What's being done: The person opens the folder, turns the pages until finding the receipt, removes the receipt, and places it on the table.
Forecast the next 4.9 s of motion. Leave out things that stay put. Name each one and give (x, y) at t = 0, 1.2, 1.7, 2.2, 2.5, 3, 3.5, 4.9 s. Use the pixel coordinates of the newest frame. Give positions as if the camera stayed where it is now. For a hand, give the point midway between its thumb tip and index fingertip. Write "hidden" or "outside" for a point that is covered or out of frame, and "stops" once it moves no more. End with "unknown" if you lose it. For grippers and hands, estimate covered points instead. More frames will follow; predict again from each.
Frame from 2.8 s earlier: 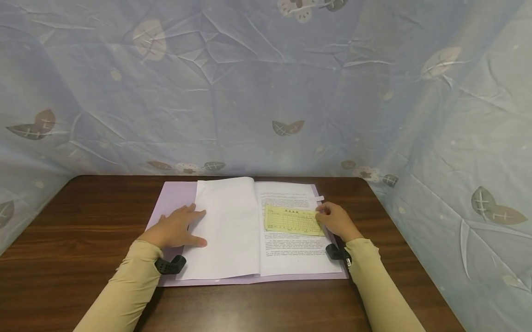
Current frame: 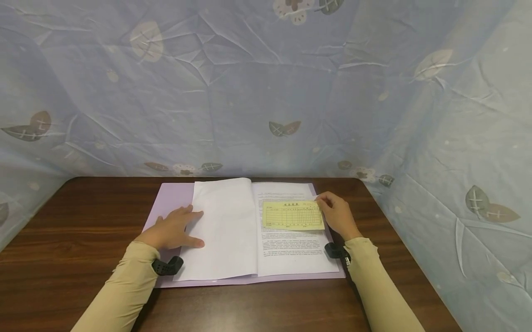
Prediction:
yellow paper receipt: (293, 215) (295, 213) (305, 218) (326, 218) (344, 220) (356, 220) stops
right hand: (316, 200) (318, 198) (327, 202) (345, 200) (358, 200) (368, 202) (368, 205) (331, 202)

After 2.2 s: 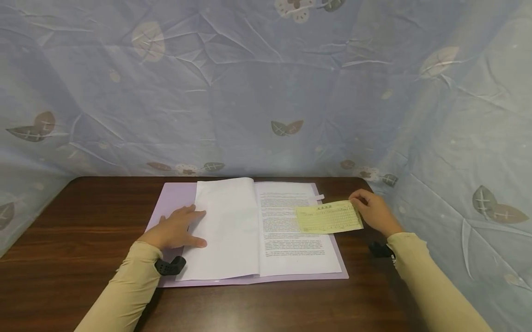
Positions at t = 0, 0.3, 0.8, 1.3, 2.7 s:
yellow paper receipt: (328, 218) (347, 221) (359, 220) stops
right hand: (348, 200) (362, 200) (371, 202) (371, 205) (333, 202)

